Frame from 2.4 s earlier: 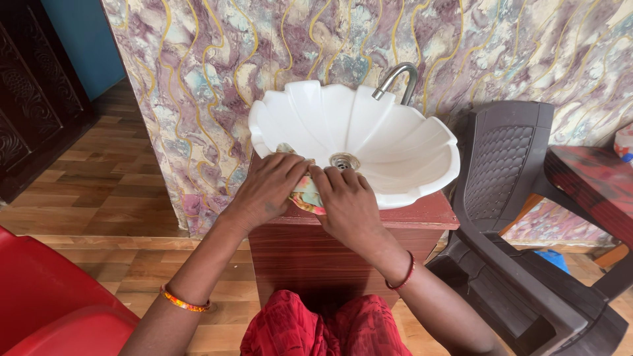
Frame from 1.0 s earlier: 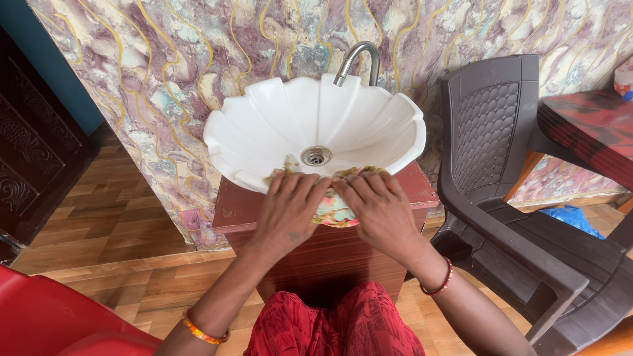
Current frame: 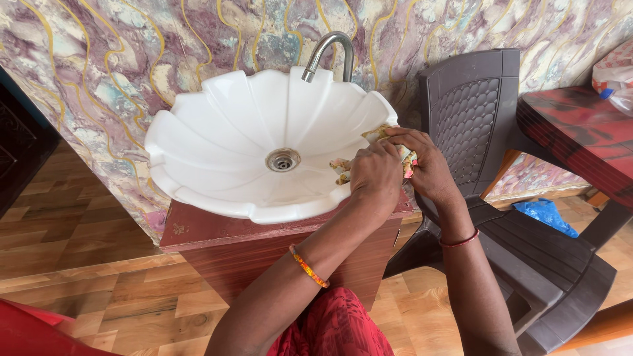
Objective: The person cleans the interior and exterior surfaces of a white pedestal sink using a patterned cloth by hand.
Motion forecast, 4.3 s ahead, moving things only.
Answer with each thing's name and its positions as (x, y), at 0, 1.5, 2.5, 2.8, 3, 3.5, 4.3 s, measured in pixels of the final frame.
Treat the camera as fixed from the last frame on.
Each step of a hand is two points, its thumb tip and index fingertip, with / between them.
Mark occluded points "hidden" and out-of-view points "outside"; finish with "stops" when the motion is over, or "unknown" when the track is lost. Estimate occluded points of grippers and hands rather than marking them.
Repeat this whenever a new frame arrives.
floral patterned cloth: (404, 156) (298, 220) (216, 206) (250, 215) (283, 214) (370, 200) (398, 181)
left hand: (382, 173)/(375, 143) (268, 216)/(276, 194) (218, 228)/(199, 175) (251, 237)/(243, 189) (274, 229)/(273, 182) (356, 208)/(352, 157) (371, 188)/(368, 157)
right hand: (391, 161)/(385, 141) (315, 226)/(289, 189) (241, 212)/(214, 190) (277, 223)/(250, 199) (295, 228)/(280, 198) (374, 217)/(362, 175) (402, 185)/(384, 151)

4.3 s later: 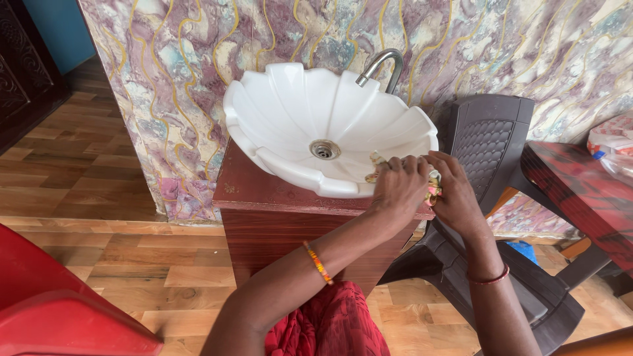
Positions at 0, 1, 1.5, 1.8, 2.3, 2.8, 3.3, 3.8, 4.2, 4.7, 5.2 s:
floral patterned cloth: (432, 183) (283, 171) (289, 182) (311, 192) (368, 201) (404, 197) (422, 192) (397, 199) (360, 200) (305, 181) (273, 173)
left hand: (405, 187)/(409, 159) (265, 188)/(275, 151) (282, 199)/(291, 137) (302, 196)/(316, 150) (344, 203)/(368, 166) (385, 205)/(396, 156) (399, 189)/(415, 149) (371, 200)/(387, 156) (334, 199)/(351, 163) (291, 183)/(301, 148) (272, 178)/(274, 138)
right hand: (435, 188)/(427, 155) (293, 189)/(286, 142) (308, 188)/(297, 151) (335, 198)/(321, 160) (383, 210)/(379, 176) (418, 205)/(405, 172) (435, 198)/(423, 162) (409, 203)/(398, 170) (367, 209)/(361, 172) (316, 195)/(311, 155) (290, 182)/(282, 148)

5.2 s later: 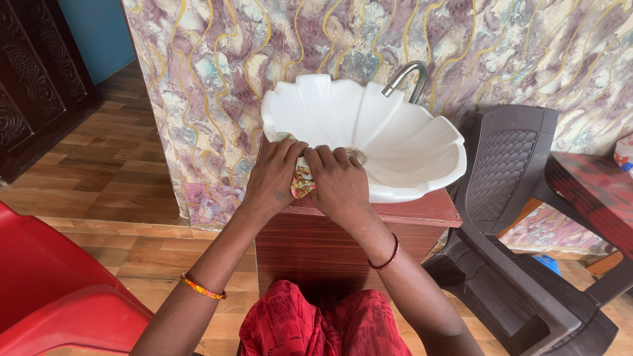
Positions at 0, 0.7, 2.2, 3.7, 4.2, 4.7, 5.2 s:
floral patterned cloth: (302, 177) (348, 194) (455, 186) (351, 187) (309, 170) (293, 163) (323, 178)
left hand: (299, 182)/(303, 144) (347, 194)/(345, 161) (428, 196)/(439, 151) (331, 182)/(349, 157) (306, 175)/(312, 142) (298, 173)/(295, 138) (314, 191)/(318, 148)
right hand: (317, 186)/(311, 153) (367, 202)/(359, 165) (459, 190)/(455, 159) (368, 200)/(360, 161) (324, 178)/(322, 149) (317, 169)/(308, 144) (347, 187)/(337, 153)

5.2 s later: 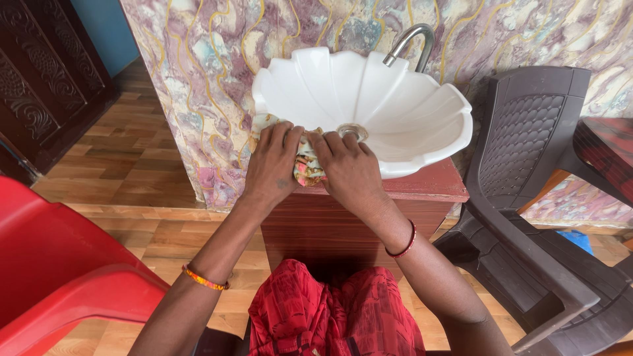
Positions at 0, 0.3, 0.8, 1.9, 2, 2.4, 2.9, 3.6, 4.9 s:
floral patterned cloth: (307, 160) (332, 177) (401, 194) (448, 178) (441, 182) (399, 182) (361, 186) (280, 161) (382, 192)
left hand: (301, 173)/(300, 129) (317, 180)/(329, 138) (381, 189)/(411, 144) (432, 167)/(436, 129) (420, 170)/(429, 131) (373, 176)/(396, 134) (340, 177)/(361, 137) (281, 177)/(274, 111) (360, 191)/(390, 150)
right hand: (330, 168)/(316, 132) (354, 180)/(341, 145) (422, 190)/(412, 165) (446, 173)/(447, 135) (443, 177)/(442, 136) (404, 183)/(404, 143) (373, 189)/(370, 156) (293, 168)/(287, 119) (402, 196)/(391, 170)

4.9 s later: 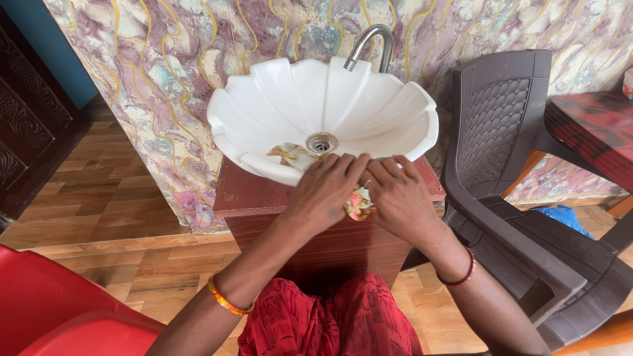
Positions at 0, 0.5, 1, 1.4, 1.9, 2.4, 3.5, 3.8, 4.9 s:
floral patterned cloth: (358, 199) (371, 199) (298, 183) (252, 174) (253, 173) (302, 186) (382, 184) (350, 193) (219, 174)
left hand: (337, 200)/(361, 155) (352, 189)/(367, 144) (279, 193)/(285, 158) (254, 187)/(246, 144) (256, 186)/(248, 142) (296, 194)/(299, 155) (356, 196)/(367, 156) (325, 198)/(337, 167) (225, 175)/(217, 138)
right hand: (378, 200)/(364, 176) (386, 206)/(371, 169) (328, 206)/(305, 154) (274, 182)/(252, 139) (274, 171)/(259, 142) (326, 190)/(310, 160) (400, 180)/(383, 150) (359, 184)/(349, 158) (238, 162)/(235, 149)

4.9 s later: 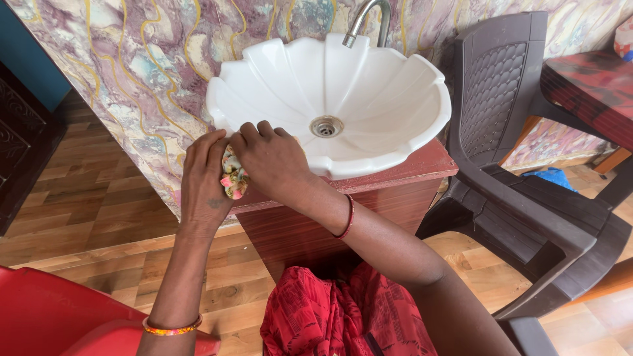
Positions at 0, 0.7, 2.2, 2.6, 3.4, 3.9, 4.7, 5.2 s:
floral patterned cloth: (232, 174) (321, 181) (393, 177) (346, 188) (252, 174) (260, 171) (392, 188) (364, 194)
left hand: (237, 174)/(227, 135) (323, 187)/(326, 137) (370, 169)/(389, 130) (324, 181)/(345, 139) (266, 179)/(242, 136) (271, 186)/(228, 135) (377, 197)/(408, 125) (349, 191)/(373, 132)
right hand: (251, 158)/(247, 145) (350, 178)/(336, 155) (411, 169)/(397, 135) (368, 179)/(350, 146) (272, 177)/(245, 137) (291, 206)/(260, 150) (392, 179)/(382, 147) (363, 192)/(355, 150)

